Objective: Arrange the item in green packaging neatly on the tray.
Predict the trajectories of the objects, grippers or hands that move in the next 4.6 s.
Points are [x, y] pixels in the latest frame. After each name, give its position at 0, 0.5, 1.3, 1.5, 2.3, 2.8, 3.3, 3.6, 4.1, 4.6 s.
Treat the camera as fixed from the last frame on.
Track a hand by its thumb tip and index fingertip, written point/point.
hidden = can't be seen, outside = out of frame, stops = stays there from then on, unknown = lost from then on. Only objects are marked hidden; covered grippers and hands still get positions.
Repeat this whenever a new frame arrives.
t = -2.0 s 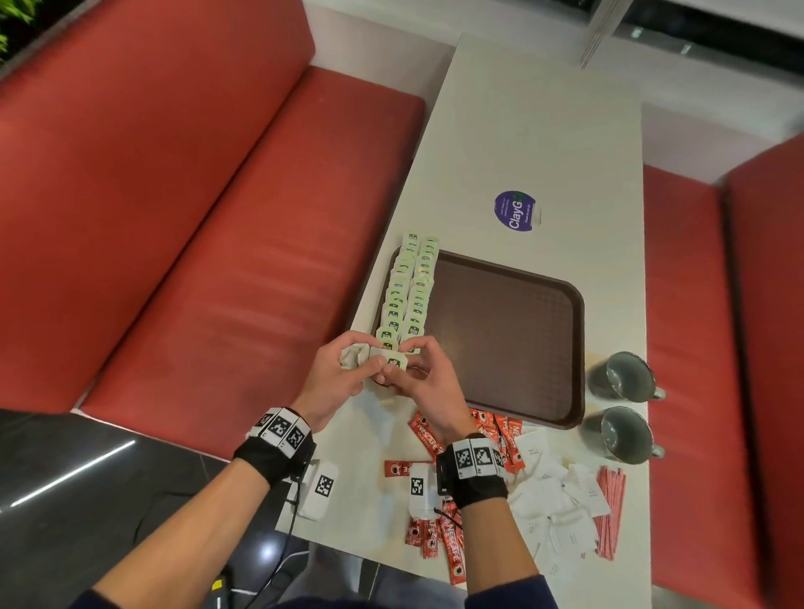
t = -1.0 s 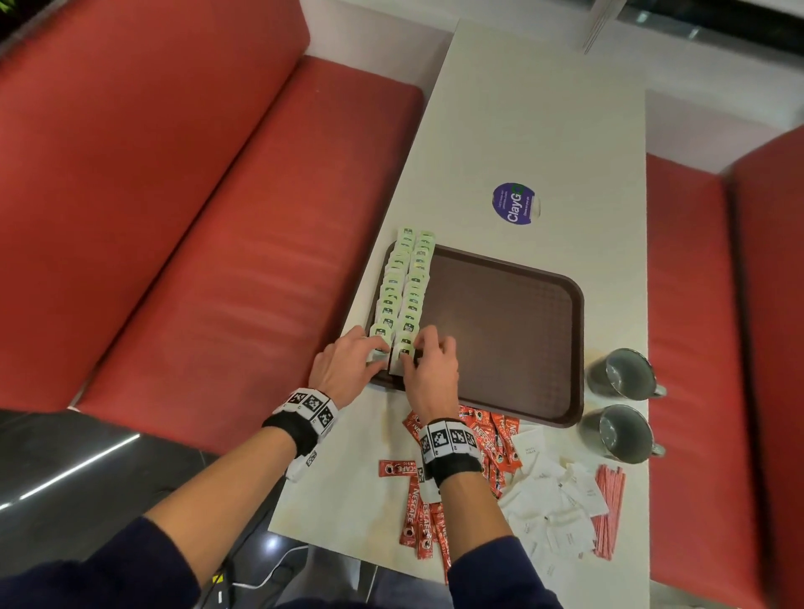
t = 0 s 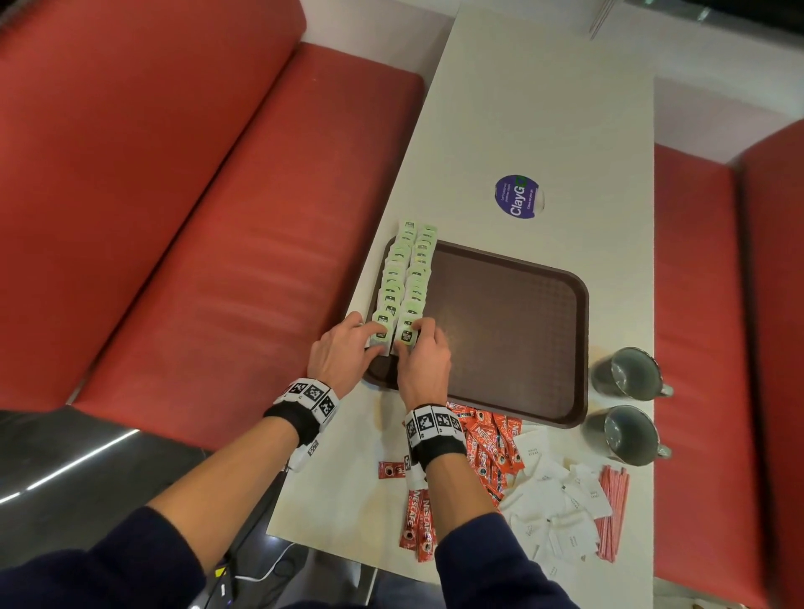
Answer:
bunch of green tea packets: hidden hidden [361, 375] [352, 359] [339, 359] [352, 345] hidden hidden hidden [364, 360]
green tea packet: hidden hidden hidden [379, 369] [387, 380] [404, 356] [403, 350] [404, 351] [405, 348] hidden
green tea packet: hidden hidden hidden hidden hidden [375, 358] [375, 353] [381, 346] [380, 343] hidden
left hand: [384, 343]/[381, 327] [386, 341]/[382, 325] [370, 369]/[367, 348] [367, 362]/[363, 349] [366, 355]/[374, 351] [371, 351]/[370, 348] [377, 352]/[379, 350] [378, 340]/[384, 331] [380, 351]/[380, 330] [364, 314]/[383, 320]
right hand: [400, 344]/[413, 328] [400, 338]/[414, 322] [386, 361]/[380, 351] [387, 371]/[388, 352] [391, 384]/[400, 381] [416, 355]/[422, 356] [410, 350]/[419, 348] [407, 351]/[418, 348] [405, 354]/[416, 347] [381, 355]/[387, 359]

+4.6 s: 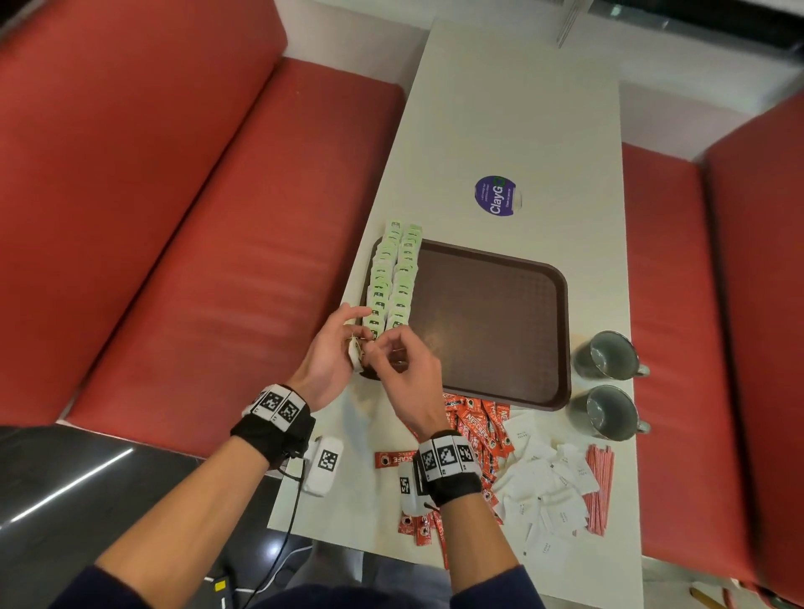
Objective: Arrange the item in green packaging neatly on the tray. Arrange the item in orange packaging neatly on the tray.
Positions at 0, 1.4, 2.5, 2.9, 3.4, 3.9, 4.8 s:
green tea packet: hidden [393, 339] [391, 350] [392, 357] stops
pile of orange Nescafe sticks: [462, 452] [462, 452] [462, 452] [462, 452] [451, 466] [435, 440] [427, 441]
left hand: [354, 308]/[373, 315] [391, 361]/[389, 347] [366, 357]/[375, 339] [412, 450]/[410, 428] [425, 507]/[405, 450] [399, 469]/[377, 436] [381, 459]/[379, 447]
right hand: [372, 345]/[378, 349] [398, 344]/[402, 335] [393, 352]/[402, 352] [447, 390]/[453, 392] [425, 553]/[490, 478] [410, 479]/[446, 451] [442, 462]/[449, 444]

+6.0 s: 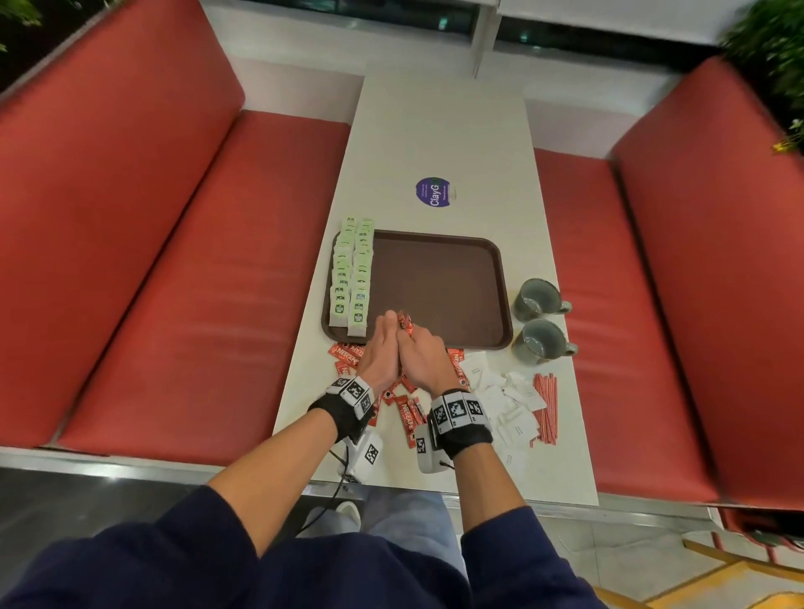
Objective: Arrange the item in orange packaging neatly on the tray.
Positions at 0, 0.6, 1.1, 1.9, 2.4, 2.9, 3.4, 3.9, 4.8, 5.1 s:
bunch of orange Nescafe sticks: [404, 329] [394, 339] [381, 339] [362, 319] [378, 305] [387, 324] [359, 308] [356, 293] [309, 272] [317, 270]
left hand: [391, 308]/[399, 317] [390, 309]/[395, 342] [378, 295]/[387, 330] [360, 290]/[368, 301] [386, 289]/[389, 301] [409, 330]/[405, 338] [381, 297]/[386, 308] [374, 285]/[383, 299] [321, 262]/[330, 278] [330, 262]/[339, 276]
right hand: [396, 325]/[392, 350] [415, 315]/[407, 329] [390, 323]/[395, 347] [358, 362]/[373, 380] [374, 335]/[385, 352] [386, 365]/[386, 345] [395, 326]/[392, 335] [397, 317]/[393, 318] [414, 261]/[417, 256] [392, 279]/[396, 260]

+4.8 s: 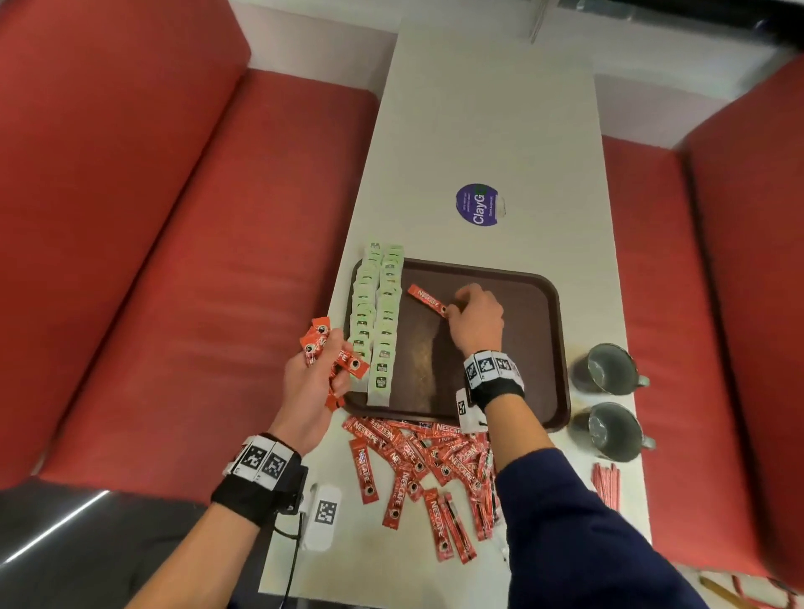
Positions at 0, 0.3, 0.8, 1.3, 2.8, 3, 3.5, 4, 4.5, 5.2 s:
bunch of orange Nescafe sticks: [322, 347] [332, 339] [326, 339] [325, 335] [349, 336] [341, 335] [335, 341] [351, 346] [368, 361] [350, 370]
orange Nescafe stick: [427, 300] [422, 291] [426, 286] [417, 274] stops
orange Nescafe stick: [350, 363] [360, 358] [354, 357] [354, 351] [399, 333] [426, 310] [424, 279] stops
orange Nescafe stick: hidden hidden hidden hidden hidden hidden hidden hidden [386, 345] [407, 367]
left hand: [338, 334]/[349, 352] [349, 330]/[361, 345] [341, 330]/[354, 346] [345, 329]/[355, 334] [377, 333]/[378, 328] [367, 329]/[371, 330] [360, 336]/[358, 343] [373, 342]/[369, 347] [387, 353]/[395, 362] [381, 357]/[381, 361]
right hand: [453, 308]/[457, 301] [424, 332]/[430, 304] [438, 314]/[436, 291] [421, 304]/[422, 279] [431, 340]/[430, 335] [455, 321]/[459, 314] [444, 282]/[447, 281] [447, 280]/[450, 281] [410, 298]/[407, 313] [443, 363]/[440, 364]

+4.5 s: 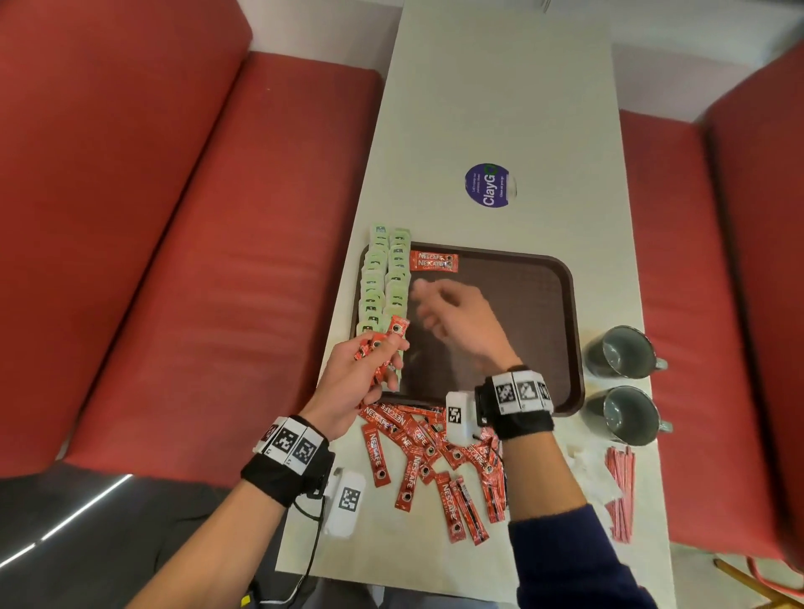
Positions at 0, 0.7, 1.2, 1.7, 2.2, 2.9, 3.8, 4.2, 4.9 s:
bunch of orange Nescafe sticks: [377, 347] [360, 355] [382, 348] [352, 352] [343, 356] [366, 362] [351, 389] [377, 377] [391, 360]
orange Nescafe stick: [396, 330] [417, 351] [428, 346] [441, 283] [423, 269] hidden [430, 271] stops
orange Nescafe stick: hidden hidden hidden hidden hidden hidden [438, 384] [430, 369] [427, 351]
left hand: [396, 338]/[405, 347] [390, 341]/[391, 346] [415, 335]/[408, 346] [379, 336]/[373, 345] [370, 342]/[368, 345] [376, 360]/[372, 361] [389, 379]/[390, 389] [411, 363]/[406, 386] [424, 350]/[414, 367]
right hand: [419, 282]/[416, 297] [454, 347]/[450, 348] [432, 356]/[435, 335] [449, 286]/[452, 272] [433, 273]/[435, 255] [417, 266]/[424, 269] [481, 374]/[474, 376] [467, 380]/[466, 377] [436, 369]/[445, 344]

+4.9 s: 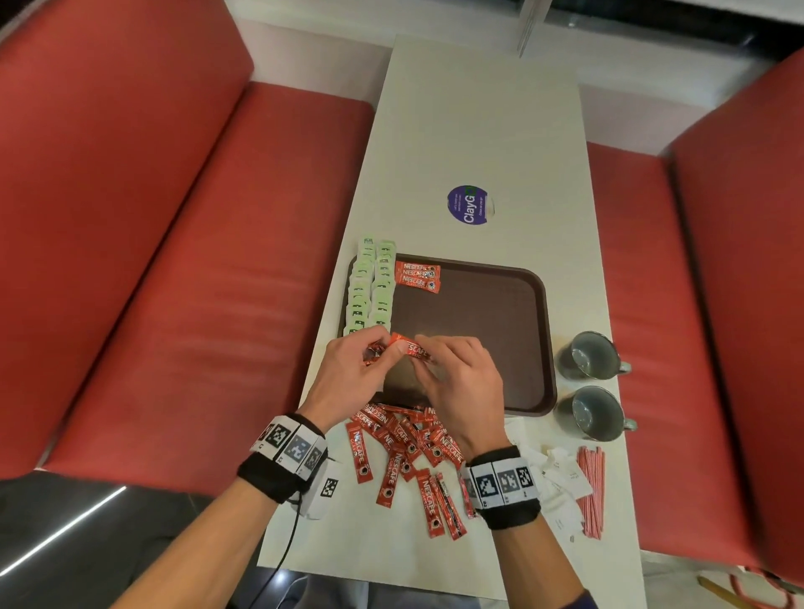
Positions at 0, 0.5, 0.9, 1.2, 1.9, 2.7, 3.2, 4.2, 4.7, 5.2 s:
bunch of orange Nescafe sticks: [373, 353] [339, 358] [331, 362] [335, 362] [349, 363] [375, 422] [351, 410] [351, 396] [354, 371] [361, 347]
orange Nescafe stick: [407, 347] [416, 283] [409, 284] [408, 283] [414, 292] stops
orange Nescafe stick: hidden hidden hidden hidden hidden [392, 418] [401, 403] [380, 400] [405, 377] [406, 356]
left hand: [404, 344]/[394, 359] [367, 346]/[359, 362] [360, 349]/[355, 363] [364, 351]/[357, 362] [368, 359]/[370, 353] [403, 446]/[393, 409] [387, 400]/[390, 402] [398, 398]/[402, 391] [397, 369]/[398, 372] [394, 342]/[394, 353]
right hand: [415, 363]/[424, 341] [429, 288]/[432, 283] [418, 290]/[425, 277] [419, 287]/[423, 268] [411, 285]/[411, 289] [395, 426]/[408, 397] [408, 407]/[396, 412] [404, 388]/[406, 398] [434, 366]/[436, 382] [403, 369]/[412, 349]

